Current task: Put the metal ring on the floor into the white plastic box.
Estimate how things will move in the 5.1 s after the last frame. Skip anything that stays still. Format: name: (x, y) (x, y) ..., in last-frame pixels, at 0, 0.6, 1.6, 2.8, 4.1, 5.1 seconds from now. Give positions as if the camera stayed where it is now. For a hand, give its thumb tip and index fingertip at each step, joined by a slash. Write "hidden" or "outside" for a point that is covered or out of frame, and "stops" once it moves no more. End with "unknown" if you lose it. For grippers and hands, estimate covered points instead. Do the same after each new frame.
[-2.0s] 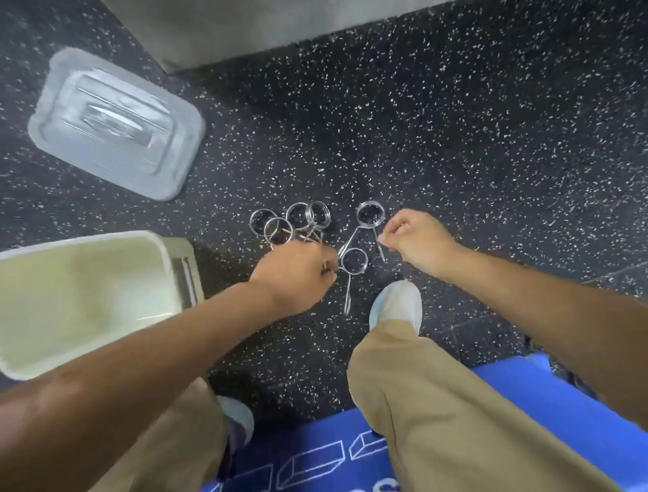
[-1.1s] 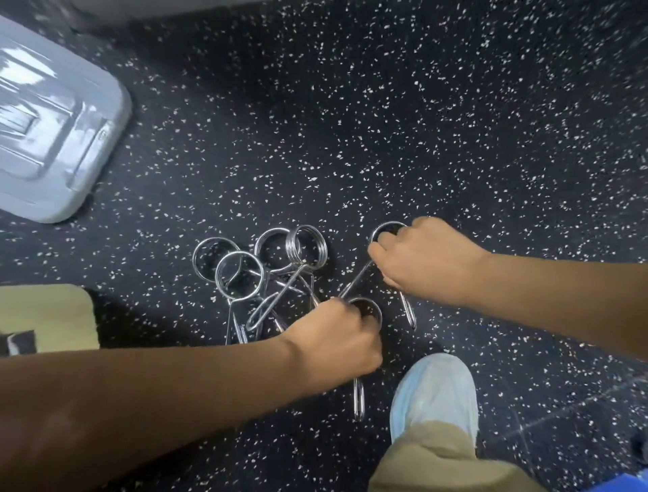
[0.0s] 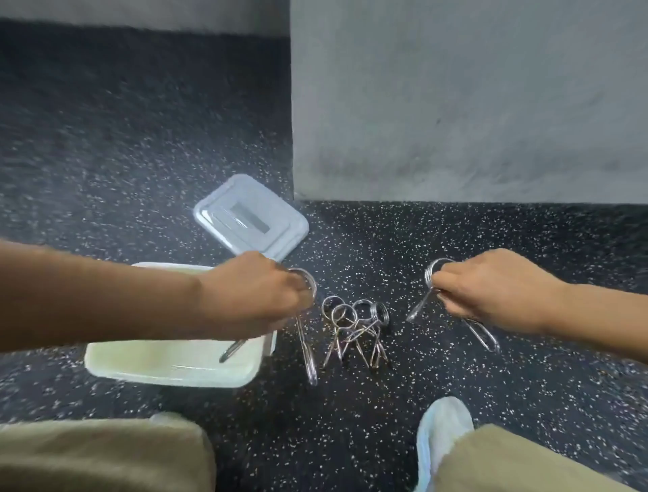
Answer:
metal spring collar ring: (300, 292) (168, 306) (179, 312) (185, 329) stops
metal spring collar ring: (439, 279) (308, 324) (221, 311) (234, 322) stops
metal spring collar ring: (344, 322) (344, 322) (344, 322) hidden (346, 318) (319, 280)
metal spring collar ring: (380, 319) (380, 319) (380, 319) (380, 319) (378, 317) (398, 293)
left hand: (295, 304)/(287, 308) (144, 309)/(144, 315) (169, 325)/(166, 321) (197, 274)/(180, 266) (337, 323)/(340, 325) (315, 281)/(305, 289)
right hand: (443, 293)/(456, 295) (306, 338)/(316, 340) (237, 335)/(228, 329) (269, 299)/(275, 303) (377, 327)/(379, 319) (397, 296)/(398, 300)

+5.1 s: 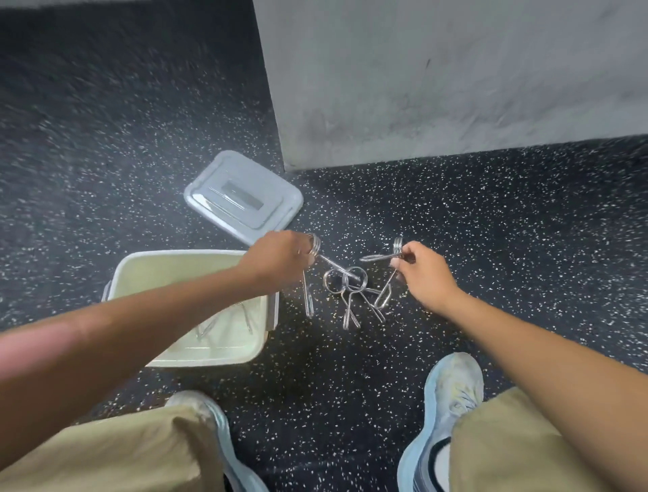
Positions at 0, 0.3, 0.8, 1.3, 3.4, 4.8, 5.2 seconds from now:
metal spring collar ring: (312, 252) (257, 231) (180, 291) (187, 306) stops
metal spring collar ring: (397, 256) (365, 247) (282, 265) (248, 298) (233, 301) stops
left hand: (308, 253)/(300, 262) (261, 234)/(257, 244) (190, 289)/(200, 297) (190, 306)/(197, 305) (172, 269)/(184, 275) (325, 273)/(323, 286) (338, 286)/(339, 290)
right hand: (395, 259)/(397, 263) (355, 254)/(357, 256) (265, 261)/(270, 266) (229, 297)/(223, 300) (212, 303)/(209, 307) (366, 290)/(362, 282) (365, 294)/(361, 290)

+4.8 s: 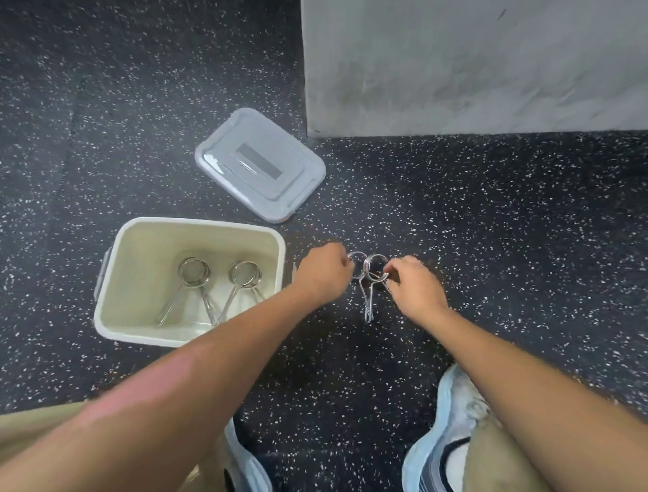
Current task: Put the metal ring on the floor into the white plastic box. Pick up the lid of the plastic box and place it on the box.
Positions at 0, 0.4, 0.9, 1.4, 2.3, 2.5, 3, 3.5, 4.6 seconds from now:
metal spring collar ring: (356, 267) (359, 265) (362, 266) (353, 256) (181, 246) (176, 269) (194, 275) (177, 272) (157, 267)
metal spring collar ring: (377, 272) (376, 270) (402, 272) (437, 252) (299, 242) (246, 249) (208, 263) (222, 268) (181, 261)
left hand: (348, 259)/(344, 273) (358, 272)/(359, 276) (356, 274)/(356, 275) (345, 261)/(348, 266) (164, 262)/(165, 259) (158, 279)/(159, 275) (176, 276)/(183, 276) (175, 295)/(177, 279) (156, 253)/(159, 256)
right hand: (389, 280)/(385, 270) (386, 283)/(382, 278) (414, 287)/(412, 286) (447, 264)/(447, 263) (300, 254)/(313, 250) (257, 265)/(265, 257) (224, 280)/(229, 278) (239, 278)/(233, 273) (220, 202)/(230, 202)

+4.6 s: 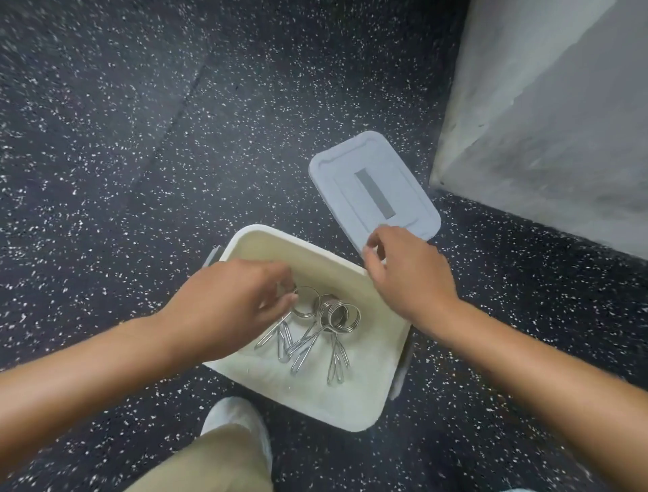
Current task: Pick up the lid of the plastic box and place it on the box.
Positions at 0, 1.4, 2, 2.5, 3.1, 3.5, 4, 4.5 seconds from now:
gray plastic box lid: (375, 195) (378, 180) (363, 253) (301, 320) (303, 319) (303, 320) (304, 320) (313, 319)
left hand: (300, 291)/(291, 289) (288, 265)/(282, 270) (227, 245)/(211, 283) (221, 265)/(208, 253) (231, 282)/(207, 282) (234, 281)/(206, 267) (234, 287)/(218, 285) (290, 273)/(279, 274)
right hand: (367, 246)/(373, 248) (385, 173)/(399, 162) (389, 260)/(408, 240) (316, 324)/(318, 318) (386, 313)/(427, 311) (383, 343)/(379, 339) (380, 344)/(389, 344) (395, 317)/(414, 292)

